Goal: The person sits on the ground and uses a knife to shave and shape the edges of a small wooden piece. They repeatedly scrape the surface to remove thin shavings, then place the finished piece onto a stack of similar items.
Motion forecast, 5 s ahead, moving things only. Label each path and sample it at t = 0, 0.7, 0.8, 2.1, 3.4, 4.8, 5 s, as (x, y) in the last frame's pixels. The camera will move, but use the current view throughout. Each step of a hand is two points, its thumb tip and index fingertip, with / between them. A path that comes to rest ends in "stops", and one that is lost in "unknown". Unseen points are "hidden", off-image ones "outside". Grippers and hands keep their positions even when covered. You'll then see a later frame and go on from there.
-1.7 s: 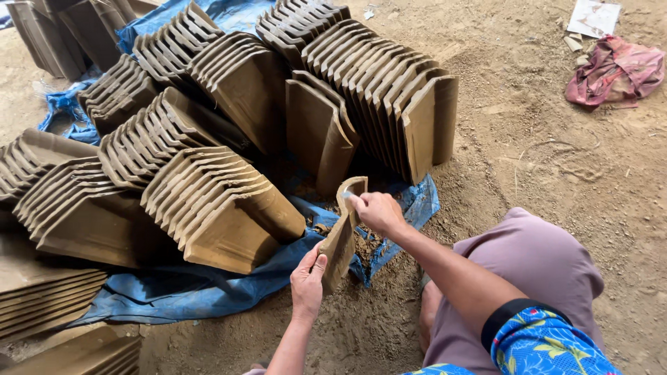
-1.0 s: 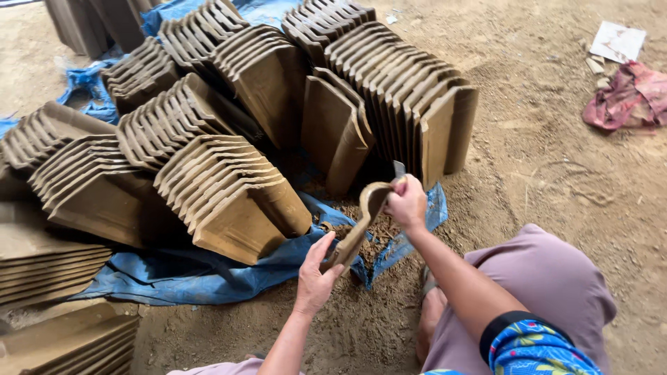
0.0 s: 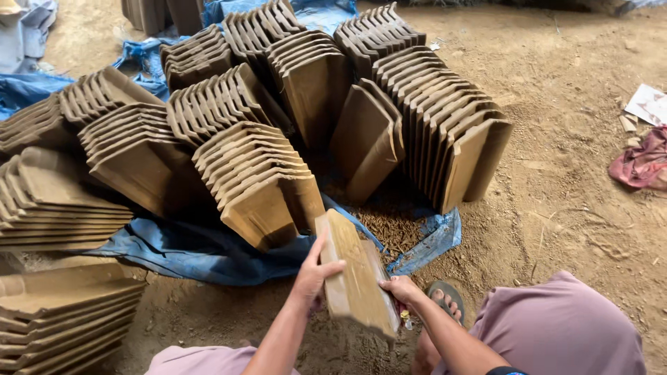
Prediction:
small knife with pink handle: (403, 310) (370, 218) (369, 211) (152, 305) (87, 306) (375, 263) (376, 246)
curved brown roof tile: (356, 275) (356, 145) (357, 141) hidden hidden (357, 152) (357, 152)
curved brown roof tile: (68, 289) hidden hidden (15, 309) (37, 302) (361, 252) (358, 243)
left hand: (344, 265)/(327, 229) (334, 88)/(343, 99) (337, 85)/(346, 97) (28, 293)/(14, 282) (2, 283)/(9, 282) (368, 205)/(365, 189) (372, 222)/(353, 200)
right hand: (378, 281)/(391, 288) (366, 193)/(361, 199) (367, 189)/(360, 192) (118, 305)/(118, 306) (86, 310)/(78, 311) (359, 251)/(367, 270) (358, 229)/(354, 230)

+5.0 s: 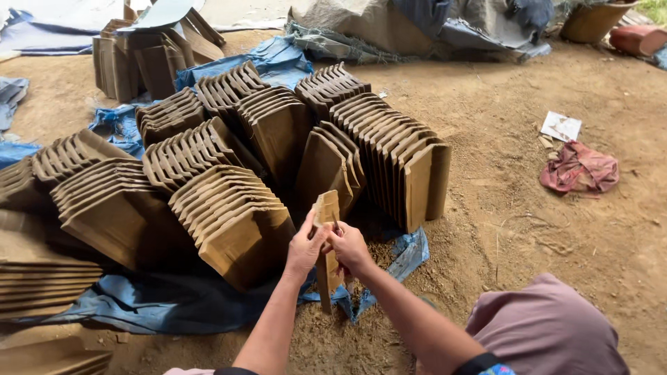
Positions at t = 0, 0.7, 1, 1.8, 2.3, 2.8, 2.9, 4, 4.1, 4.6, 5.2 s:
small knife with pink handle: (341, 245) (326, 252) (328, 236) (334, 223) (339, 211) (335, 208) (314, 231) (357, 209) (372, 212) (324, 228) (296, 245)
curved brown roof tile: (327, 250) (314, 254) (315, 253) (316, 254) (317, 254) (313, 255) (311, 259) (319, 255) (319, 254) (314, 252) (310, 254)
left hand: (332, 218)/(316, 206) (308, 243)/(299, 220) (310, 244)/(301, 220) (310, 247)/(306, 225) (318, 250)/(310, 229) (315, 246)/(305, 230) (310, 246)/(300, 230) (314, 246)/(311, 232) (311, 247)/(308, 233) (296, 243)/(295, 224) (284, 243)/(273, 218)
right hand: (324, 232)/(320, 234) (319, 249)/(318, 250) (322, 245)/(324, 249) (346, 231)/(341, 229) (349, 218)/(346, 219) (343, 217)/(343, 219) (329, 235)/(325, 234) (364, 215)/(362, 224) (375, 216)/(377, 223) (322, 223)/(319, 241) (291, 243)/(305, 262)

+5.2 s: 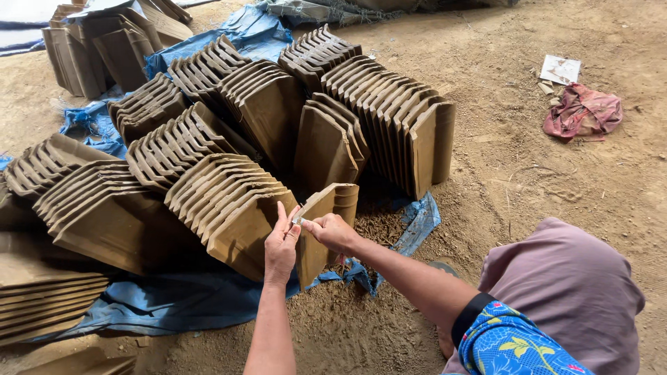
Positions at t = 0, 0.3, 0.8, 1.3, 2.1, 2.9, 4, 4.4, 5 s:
small knife with pink handle: (308, 226) (309, 224) (349, 207) (355, 189) hidden (388, 234) (375, 243) (357, 236) (360, 275)
curved brown roof tile: (325, 233) (320, 234) (315, 242) (342, 238) (309, 249) (319, 257) (316, 266) (315, 266) (315, 272)
left hand: (297, 225)/(282, 201) (290, 228)/(278, 205) (287, 238)/(281, 214) (330, 230)/(333, 206) (313, 236)/(295, 227) (341, 253)/(320, 247) (342, 256)/(321, 257) stops
right hand: (304, 224)/(321, 242) (308, 226)/(315, 237) (348, 215)/(351, 216) (363, 196)/(364, 199) (340, 234)/(341, 237) (376, 230)/(376, 235) (360, 240)/(358, 241) (354, 241)/(354, 243) (348, 253)/(354, 277)

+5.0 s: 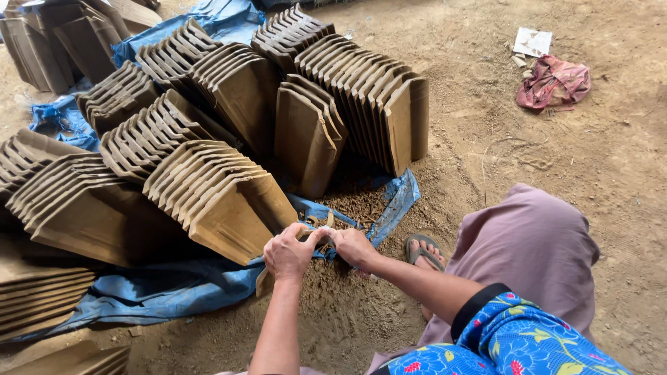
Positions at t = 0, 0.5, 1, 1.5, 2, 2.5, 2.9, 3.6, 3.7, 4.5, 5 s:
small knife with pink handle: (342, 248) (346, 226) (313, 245) (349, 240) (328, 230) (309, 240) (310, 240) (311, 242) (311, 243) (313, 253) (317, 246)
curved brown roof tile: (297, 248) (289, 246) (292, 252) (296, 251) (290, 256) stops
left hand: (324, 231)/(305, 236) (289, 252)/(260, 235) (278, 259)/(250, 261) (274, 261)/(251, 261) (281, 262)/(256, 261) (290, 257)/(262, 257) (297, 256)/(267, 251) (299, 257)/(267, 251) (299, 257)/(267, 251) (302, 253)/(269, 247) (300, 253)/(267, 246)
right hand: (328, 228)/(337, 251) (336, 229)/(339, 232) (321, 247)/(317, 248) (350, 240)/(349, 244) (327, 229)/(326, 238) (307, 239)/(317, 253) (309, 241)/(318, 255) (311, 242)/(320, 256) (311, 245)/(321, 259) (304, 249)/(316, 262) (312, 242)/(320, 255)

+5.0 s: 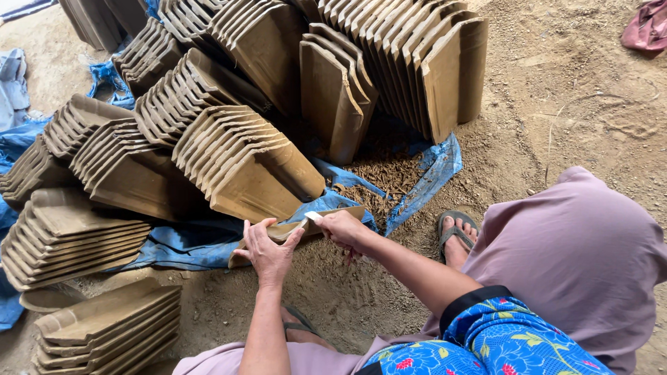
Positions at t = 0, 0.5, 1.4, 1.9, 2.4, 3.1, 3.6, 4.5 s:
small knife with pink handle: (324, 225) (360, 218) (343, 212) (378, 225) (380, 221) (343, 205) (396, 180) (320, 221)
curved brown roof tile: (296, 233) (297, 235) (299, 227) (312, 234) (312, 237) (341, 209) (338, 212) (334, 206)
left hand: (306, 231)/(274, 222) (289, 241)/(262, 226) (264, 233)/(249, 233) (244, 225)/(234, 223) (278, 252)/(271, 243) (312, 242)/(320, 228) (311, 246)/(317, 229) (307, 240)/(310, 235)
right hand: (319, 221)/(327, 235) (342, 219)/(343, 224) (337, 205)/(335, 207) (375, 209)/(371, 222) (380, 214)/(379, 222) (340, 202)/(343, 205) (399, 177)/(396, 180) (314, 210)/(317, 233)

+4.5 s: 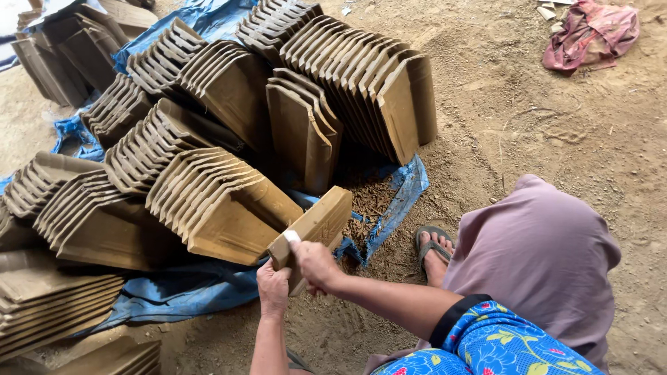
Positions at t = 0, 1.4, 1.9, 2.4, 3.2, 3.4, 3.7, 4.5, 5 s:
small knife with pink handle: (299, 250) (346, 207) (361, 223) (342, 231) (353, 239) (355, 239) (342, 245) (292, 232) (279, 202)
curved brown roof tile: (313, 234) (295, 250) (288, 260) (283, 270) (290, 280) (302, 276) (285, 266) (245, 231) (247, 243)
left hand: (289, 271)/(292, 266) (261, 260)/(260, 261) (227, 273)/(233, 276) (231, 288)/(233, 296) (240, 324)/(247, 313) (250, 315)/(237, 298) (246, 269)/(239, 254) (228, 220)/(221, 211) (221, 266)/(209, 265)
right hand: (292, 240)/(297, 262) (339, 209)/(349, 214) (371, 232)/(364, 231) (355, 240)/(342, 239) (352, 244)/(349, 249) (344, 233)/(348, 241) (336, 234)/(334, 239) (283, 214)/(286, 216) (274, 216)/(275, 202)

